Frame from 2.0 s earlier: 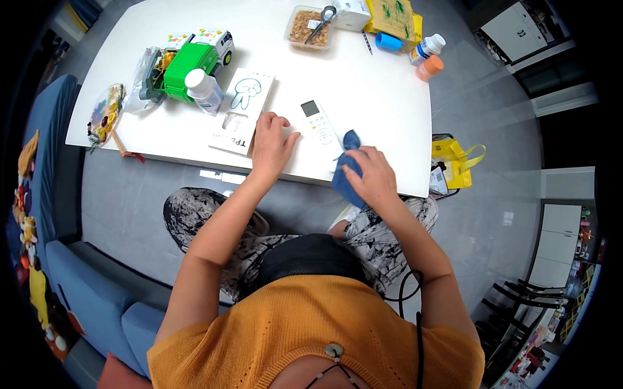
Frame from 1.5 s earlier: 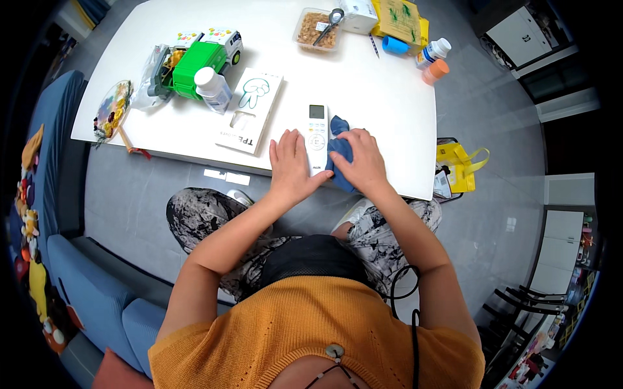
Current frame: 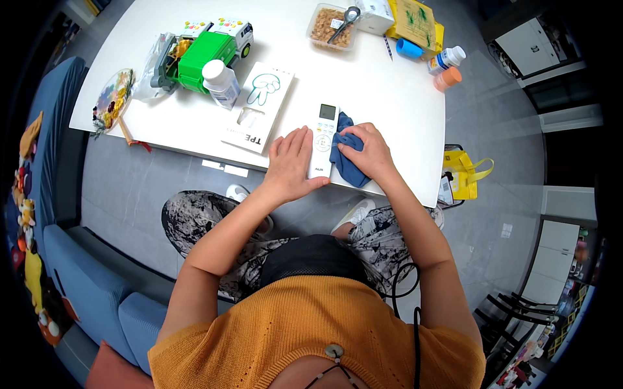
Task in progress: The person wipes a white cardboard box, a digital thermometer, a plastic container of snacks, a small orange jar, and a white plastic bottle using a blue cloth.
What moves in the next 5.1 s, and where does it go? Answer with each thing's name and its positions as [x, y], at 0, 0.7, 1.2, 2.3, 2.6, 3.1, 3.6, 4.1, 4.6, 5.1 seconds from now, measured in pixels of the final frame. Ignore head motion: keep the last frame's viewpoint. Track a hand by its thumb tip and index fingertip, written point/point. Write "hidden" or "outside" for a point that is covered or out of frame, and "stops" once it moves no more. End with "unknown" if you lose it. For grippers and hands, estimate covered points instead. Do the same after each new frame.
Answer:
blue cloth: [348, 151] [350, 147] [351, 127] [381, 145] [373, 146] [374, 151] [354, 142] [397, 156] [392, 160] [358, 141]
white remote control: [323, 141] [324, 141] [324, 142] [328, 138] [328, 149] [329, 149] [327, 149] [331, 150] [337, 129] [337, 137]
left hand: [324, 182]/[307, 132] [325, 182]/[308, 133] [325, 182]/[308, 133] [303, 166]/[312, 133] [298, 163]/[317, 137] [298, 163]/[318, 137] [298, 164]/[317, 137] [304, 163]/[314, 136] [314, 137]/[333, 145] [311, 138]/[336, 146]
right hand: [340, 148]/[345, 135] [337, 139]/[344, 129] [340, 118]/[349, 108] [378, 136]/[381, 127] [368, 144]/[365, 130] [366, 150]/[365, 137] [347, 141]/[344, 131] [395, 154]/[399, 139] [391, 157]/[403, 137] [362, 159]/[358, 140]

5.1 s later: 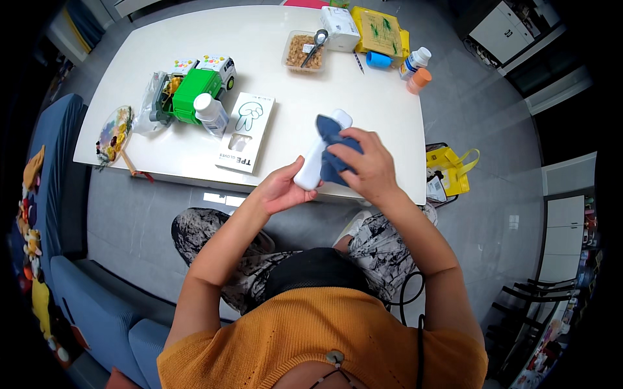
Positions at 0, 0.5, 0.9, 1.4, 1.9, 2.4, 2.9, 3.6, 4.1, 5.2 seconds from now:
blue cloth: [337, 151] [347, 139] [363, 136] [345, 150] [319, 164] [323, 170] [343, 180] [334, 172] [375, 116] [376, 121]
white remote control: [320, 152] [325, 162] [334, 164] [327, 168] [321, 130] [316, 130] [246, 124] [246, 124] [243, 129] [243, 129]
clear plastic snack container: [305, 52] [305, 52] [305, 52] [305, 52] [305, 52] [305, 52] [305, 52] [305, 52] [305, 52] [320, 106]
left hand: [296, 155]/[321, 160] [303, 162]/[323, 168] [308, 166]/[326, 174] [313, 166]/[326, 174] [304, 149]/[319, 153] [304, 150]/[314, 146] [248, 149]/[231, 132] [282, 155]/[266, 135] [302, 109]/[299, 106] [300, 129]/[301, 134]
right hand: [344, 167]/[336, 149] [350, 156]/[344, 136] [362, 145]/[360, 127] [344, 160]/[343, 143] [320, 182]/[317, 163] [327, 187]/[323, 170] [345, 182]/[345, 169] [331, 185]/[326, 165] [372, 117]/[375, 104] [373, 121]/[377, 110]

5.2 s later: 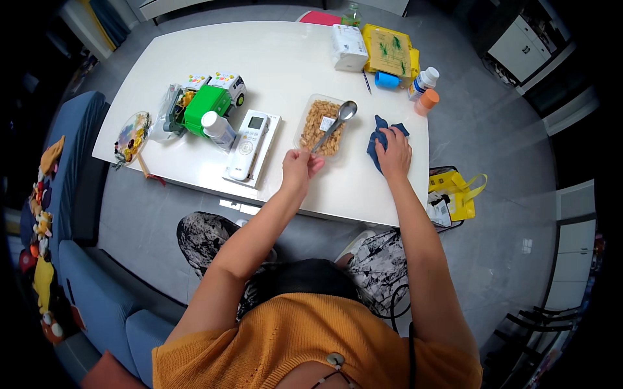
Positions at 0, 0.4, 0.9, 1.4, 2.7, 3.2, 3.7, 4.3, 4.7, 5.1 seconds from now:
blue cloth: [382, 142] [378, 158] [369, 177] [370, 178] [330, 146] [347, 128] [367, 188] [333, 134] [367, 139] [364, 193]
clear plastic snack container: [323, 126] [318, 148] [319, 148] [319, 148] [316, 155] [322, 151] [322, 154] [321, 156] [334, 148] [328, 148]
metal spoon: [336, 124] [336, 124] [332, 144] [329, 139] [310, 130] [303, 128] [302, 100] [314, 116] [299, 104] [295, 110]
left hand: [304, 147]/[305, 152] [300, 174]/[302, 178] [323, 175]/[311, 166] [309, 168]/[303, 173] [291, 162]/[302, 168] [288, 160]/[298, 166] [291, 133]/[301, 137] [298, 145]/[300, 145] [291, 138]/[297, 139] [289, 147]/[300, 149]
right hand: [378, 142]/[383, 131] [373, 159]/[378, 146] [363, 182]/[367, 167] [365, 179]/[369, 164] [332, 153]/[330, 130] [345, 121]/[356, 117] [364, 184]/[372, 166] [329, 128]/[335, 112] [361, 134]/[367, 123] [360, 182]/[371, 168]

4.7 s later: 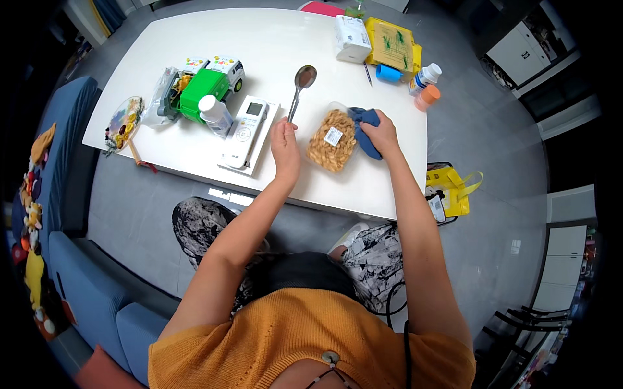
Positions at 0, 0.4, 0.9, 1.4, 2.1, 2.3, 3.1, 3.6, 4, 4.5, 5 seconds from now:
blue cloth: [366, 130] [361, 185] [355, 153] [345, 143] [362, 188] [363, 197] [342, 177] [318, 163] [335, 163] [377, 138] [377, 138]
clear plastic snack container: [332, 138] [327, 138] [325, 141] [327, 153] [330, 151] [329, 152] [315, 147] [289, 137] [292, 137] [289, 130] [291, 128]
metal spoon: [299, 91] [295, 98] [303, 95] [311, 94] [314, 95] [308, 97] [303, 134] [278, 121] stops
left hand: [290, 126]/[296, 128] [287, 135]/[298, 137] [292, 127]/[302, 129] [297, 124]/[306, 130] [301, 124]/[306, 126] [296, 128]/[302, 134] [303, 162]/[289, 145] [278, 167]/[269, 142] [275, 162]/[267, 139] [311, 174]/[308, 147] [292, 163]/[304, 144]
right hand: [360, 125]/[366, 115] [358, 173]/[369, 159] [344, 160]/[355, 131] [337, 145]/[343, 125] [357, 177]/[363, 169] [359, 182]/[359, 177] [334, 159]/[341, 145] [306, 151]/[314, 134] [323, 155]/[332, 130] [370, 169]/[380, 139] [368, 166]/[377, 136]

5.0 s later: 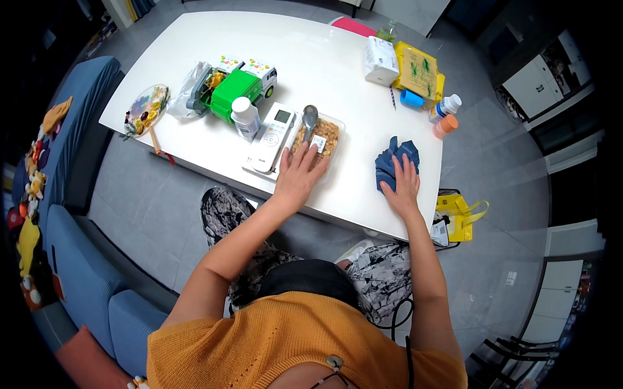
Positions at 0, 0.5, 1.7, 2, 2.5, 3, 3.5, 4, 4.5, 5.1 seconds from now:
blue cloth: [394, 162] [394, 162] [426, 173] [438, 183] [452, 206] [432, 189] [384, 168] [373, 168] [379, 175] [384, 176]
clear plastic snack container: [317, 140] [329, 101] [321, 73] stops
small orange jar: [445, 126] [445, 126] [445, 126] [446, 123] [448, 129] [384, 166] [363, 177] [360, 181] [360, 177] [366, 174]
left hand: [312, 174]/[326, 157] [324, 128]/[337, 112] [425, 130]/[439, 117] [436, 130]/[444, 116] [444, 135]/[445, 122] [378, 180]/[387, 151] [358, 191]/[356, 167] stops
right hand: [382, 185]/[394, 158] [380, 177]/[392, 151] [410, 200]/[418, 180] [432, 196]/[442, 184] [451, 211]/[460, 206] [425, 196]/[436, 184] [385, 169]/[390, 150] [361, 170]/[372, 154] [367, 177]/[375, 156] [373, 163]/[371, 160]

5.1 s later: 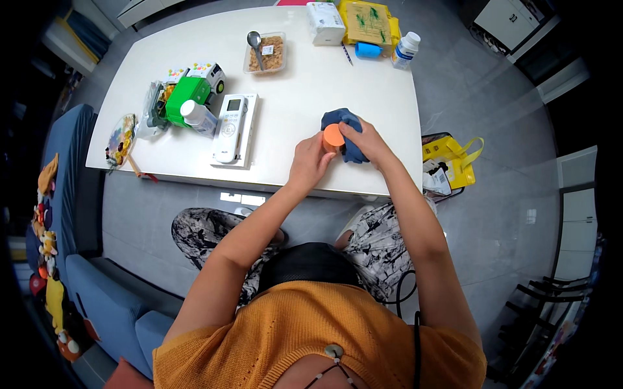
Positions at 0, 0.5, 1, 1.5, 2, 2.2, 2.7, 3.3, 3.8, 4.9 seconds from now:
blue cloth: [348, 134] [358, 150] [345, 151] [343, 152] [335, 133] [336, 150] [332, 134] [336, 142] [328, 162] [344, 159]
small orange jar: [333, 137] [333, 137] [336, 135] [332, 135] [322, 137] [321, 137] [316, 139] [321, 141] [325, 142] [317, 149]
left hand: [334, 154]/[327, 132] [332, 153]/[323, 131] [333, 126]/[338, 125] [329, 128]/[333, 129] [321, 134]/[317, 127] [323, 133]/[319, 124] [320, 135]/[310, 129] [321, 133]/[302, 136] [319, 132]/[318, 130] [312, 142]/[326, 126]
right hand: [339, 124]/[339, 123] [363, 136]/[353, 138] [344, 146]/[354, 122] [342, 146]/[350, 124] [339, 142]/[342, 116] [335, 146]/[339, 124] [336, 146]/[338, 121] [334, 158]/[339, 130] [323, 164]/[341, 133] [349, 166]/[344, 144]

